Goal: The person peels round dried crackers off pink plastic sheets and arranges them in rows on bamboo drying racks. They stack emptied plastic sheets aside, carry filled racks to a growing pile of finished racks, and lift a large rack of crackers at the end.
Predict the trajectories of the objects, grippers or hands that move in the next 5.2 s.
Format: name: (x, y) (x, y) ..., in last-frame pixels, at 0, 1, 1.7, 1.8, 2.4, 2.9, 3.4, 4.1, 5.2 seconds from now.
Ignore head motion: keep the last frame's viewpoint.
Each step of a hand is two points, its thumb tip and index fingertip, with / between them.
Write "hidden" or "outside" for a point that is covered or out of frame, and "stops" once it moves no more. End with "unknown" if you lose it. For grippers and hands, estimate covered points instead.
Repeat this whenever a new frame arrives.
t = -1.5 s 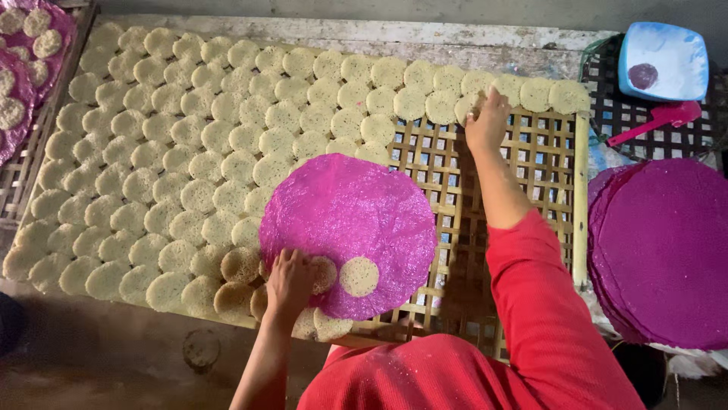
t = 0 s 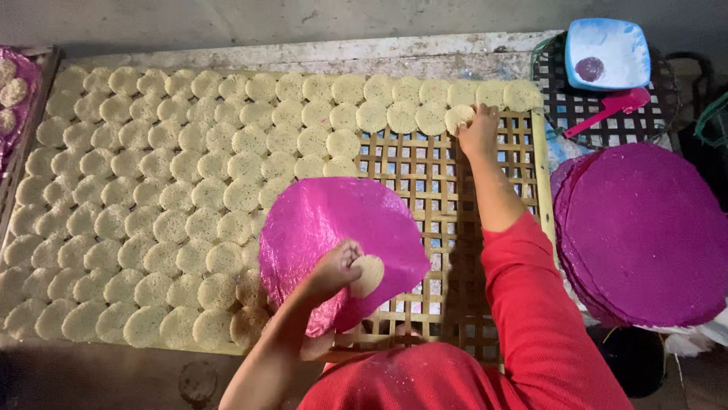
round pink plastic sheet: (341, 248) (466, 190) (465, 197) (465, 197) (465, 197) (598, 174) (709, 283) hidden hidden
round beige cracker: (458, 118) (466, 104) stops
round beige cracker: (365, 276) (518, 94) (509, 95) (507, 91) (491, 110) stops
left hand: (357, 274)/(359, 261) (447, 251)/(445, 227) (441, 257)/(444, 232) (440, 257)/(442, 232) (437, 259)/(438, 236) (481, 250)/(477, 228) (427, 346)/(422, 320) outside (18, 183)/(8, 180)
right hand: (461, 116)/(478, 99) (561, 66)/(563, 56) (551, 68)/(558, 54) (551, 63)/(556, 49) (535, 106)/(547, 96) (682, 162)/(689, 156) outside outside (101, 125)/(109, 122)

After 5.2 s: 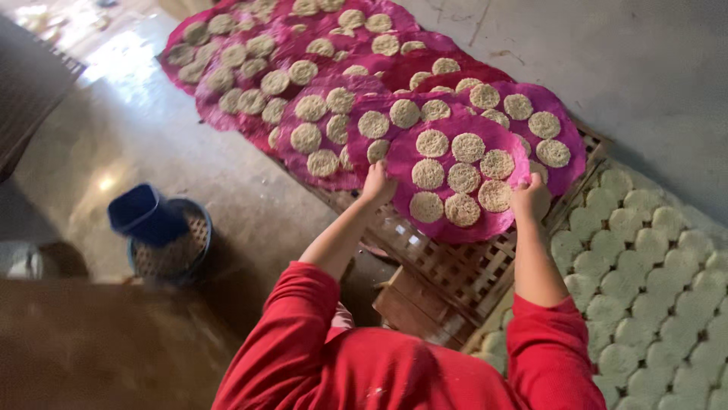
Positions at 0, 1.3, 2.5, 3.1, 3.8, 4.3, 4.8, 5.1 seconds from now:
round pink plastic sheet: (457, 177) (397, 117) outside outside outside stops
round beige cracker: (497, 164) (433, 102) outside outside outside outside outside outside
round beige cracker: (468, 147) (406, 62) outside outside outside outside outside outside
round beige cracker: (432, 143) (386, 81) outside outside outside stops
round beige cracker: (463, 178) (406, 126) outside outside outside outside stops
round beige cracker: (428, 174) (377, 118) outside outside outside stops
round beige cracker: (495, 196) (426, 141) outside outside outside stops
round beige cracker: (462, 210) (391, 141) outside outside outside stops
round beige cracker: (427, 206) (366, 150) outside outside outside stops
left hand: (401, 170)/(389, 157) (358, 49)/(353, 46) outside outside outside outside outside outside
right hand: (525, 174)/(530, 176) (433, 116)/(449, 123) outside outside outside outside outside outside

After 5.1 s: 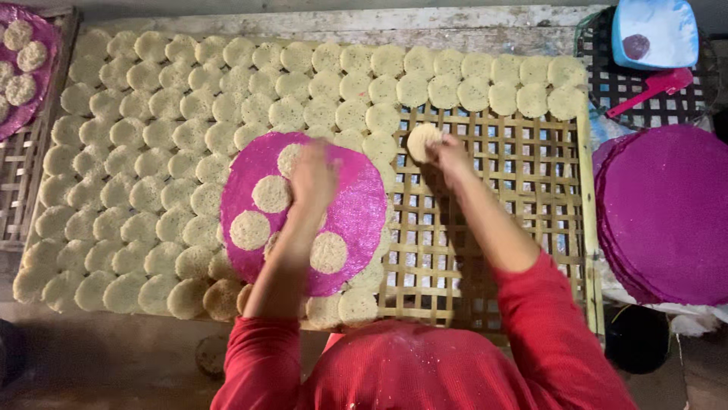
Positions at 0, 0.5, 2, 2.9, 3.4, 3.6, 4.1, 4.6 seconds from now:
round beige cracker: (424, 142) (399, 114) (393, 102) stops
round beige cracker: (292, 161) (293, 159) (407, 131) stops
round beige cracker: (307, 221) (307, 221) (324, 208) (407, 160) stops
round beige cracker: (271, 194) (271, 194) (271, 194) (287, 170) (403, 197) (401, 194) (407, 190) (407, 190)
round beige cracker: (328, 252) (328, 252) (328, 252) (328, 252) (325, 241) (326, 239) (383, 243) (393, 222)
left hand: (318, 151)/(326, 145) (276, 159)/(259, 143) (309, 216)/(311, 206) (277, 183)/(271, 169) (306, 242)/(298, 215) (305, 238)/(297, 224) (328, 246)/(330, 229) (267, 242)/(263, 233)
right hand: (425, 138)/(422, 132) (394, 115)/(406, 103) (347, 203)/(337, 209) (355, 181)/(353, 167) (401, 194)/(400, 185) (398, 198)/(406, 184) (389, 238)/(387, 231) (384, 237)/(388, 215)

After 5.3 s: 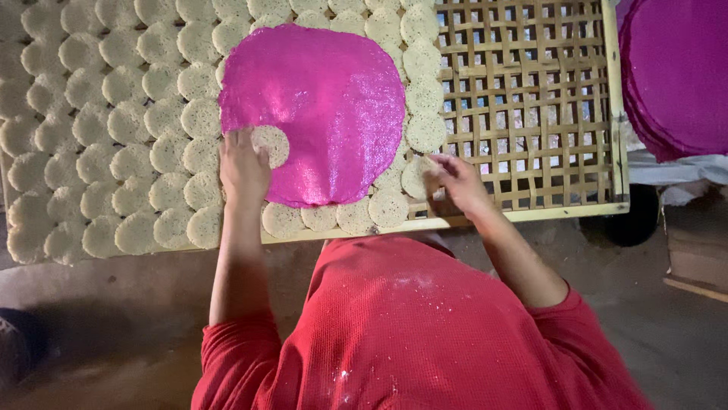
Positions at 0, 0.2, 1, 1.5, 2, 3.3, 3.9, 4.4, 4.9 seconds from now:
round pink plastic sheet: (313, 115) (313, 115) (372, 119) (381, 115) (346, 124) outside outside stops
round beige cracker: (421, 177) (423, 174) (447, 151) stops
round beige cracker: (268, 147) (272, 149) (357, 180) (391, 146) (445, 206) (469, 173) stops
round beige cracker: hidden hidden hidden hidden hidden (418, 49) (412, 30) (464, 7) outside
left hand: (265, 150)/(246, 127) (267, 154)/(251, 145) (379, 195)/(342, 169) (383, 188)/(355, 146) (297, 169)/(255, 131) (425, 77)/(405, 55) (404, 26)/(379, 4) (462, 2)/outside (356, 34)/(325, 17)
right hand: (432, 176)/(431, 160) (429, 171)/(430, 151) (408, 174)/(402, 161) (401, 157)/(392, 148) (456, 205)/(452, 193) outside (524, 32)/(521, 29) outside outside

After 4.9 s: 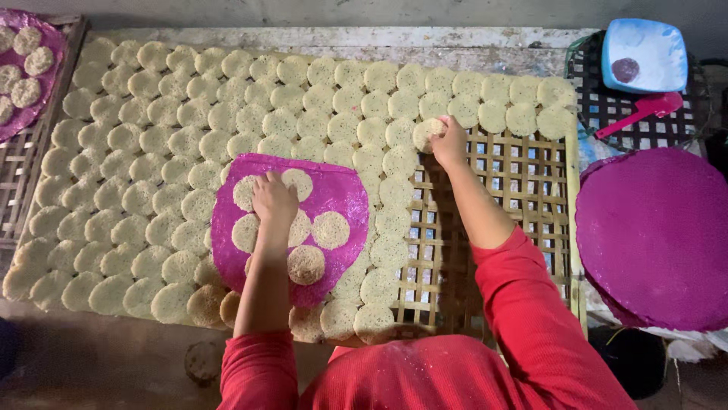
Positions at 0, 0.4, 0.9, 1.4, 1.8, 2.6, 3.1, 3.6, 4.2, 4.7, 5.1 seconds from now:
pink plastic sheet with a straight edge: (290, 228) (290, 228) (290, 228) (290, 228) (290, 228) (290, 228) (290, 228) (290, 228) (290, 228) (290, 228) (322, 208)
round beige cracker: (296, 184) (342, 175) (459, 141) stops
round beige cracker: (330, 230) (330, 230) (332, 231) (357, 231) (490, 160) (488, 143) stops
round beige cracker: (297, 228) (297, 228) (297, 228) (297, 228) (285, 231) (385, 222) (524, 147) (517, 146) stops
round beige cracker: (247, 192) (247, 192) (247, 192) (247, 192) (247, 192) (247, 192) (250, 193) (341, 160) (570, 160) (561, 151) (545, 154)
round beige cracker: (247, 232) (247, 232) (247, 232) (247, 232) (247, 232) (247, 232) (247, 232) (247, 232) (251, 232) (257, 227) (284, 219)
left hand: (297, 186)/(275, 169) (348, 178)/(346, 165) (330, 234)/(324, 213) (363, 227)/(362, 218) (325, 224)/(309, 199) (381, 232)/(381, 219) (259, 192)/(226, 181) (357, 167)/(352, 168) (268, 234)/(236, 225) (260, 222)/(253, 216) (346, 212)/(335, 195)
right hand: (425, 132)/(436, 112) (391, 156)/(377, 174) (460, 139)/(461, 121) (417, 190)/(409, 193) (491, 156)/(492, 140) (395, 214)/(385, 218) (522, 143)/(524, 132) (420, 157)/(415, 154) (576, 149)/(581, 133) (535, 153)/(552, 134) (341, 198)/(335, 206)

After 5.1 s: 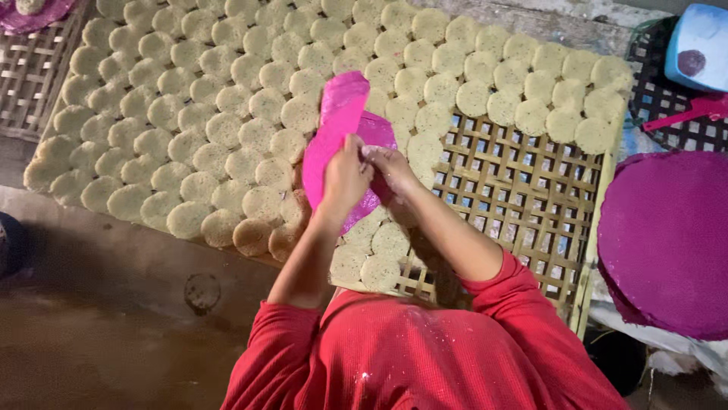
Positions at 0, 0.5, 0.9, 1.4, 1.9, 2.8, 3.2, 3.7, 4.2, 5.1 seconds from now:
pink plastic sheet with a straight edge: (347, 154) (315, 151) (290, 168) stops
round beige cracker: (308, 164) (336, 160) (462, 130) (444, 146) (468, 135) (456, 127) stops
round beige cracker: (295, 207) (295, 207) (295, 207) (432, 185) (396, 197) (405, 184) (448, 159) stops
round beige cracker: (325, 210) (319, 206) (310, 200) (310, 200) (310, 200) (310, 200) (326, 207) (327, 212) (445, 194) (436, 197)
left hand: (369, 164)/(361, 145) (280, 184)/(285, 182) (231, 184)/(213, 170) (430, 196)/(433, 156) (394, 194)/(406, 180) (398, 171)/(401, 139) (326, 201)/(321, 176) (328, 201)/(331, 198) (372, 211)/(370, 188) (362, 215)/(354, 188)
right hand: (365, 150)/(358, 158) (352, 159)/(351, 147) (474, 133)/(480, 119) (474, 149)/(476, 127) (480, 132)/(483, 121) (426, 165)/(413, 168) (452, 157)/(456, 145) (412, 175)/(418, 161) (450, 188)/(456, 182) (446, 193)/(460, 173)

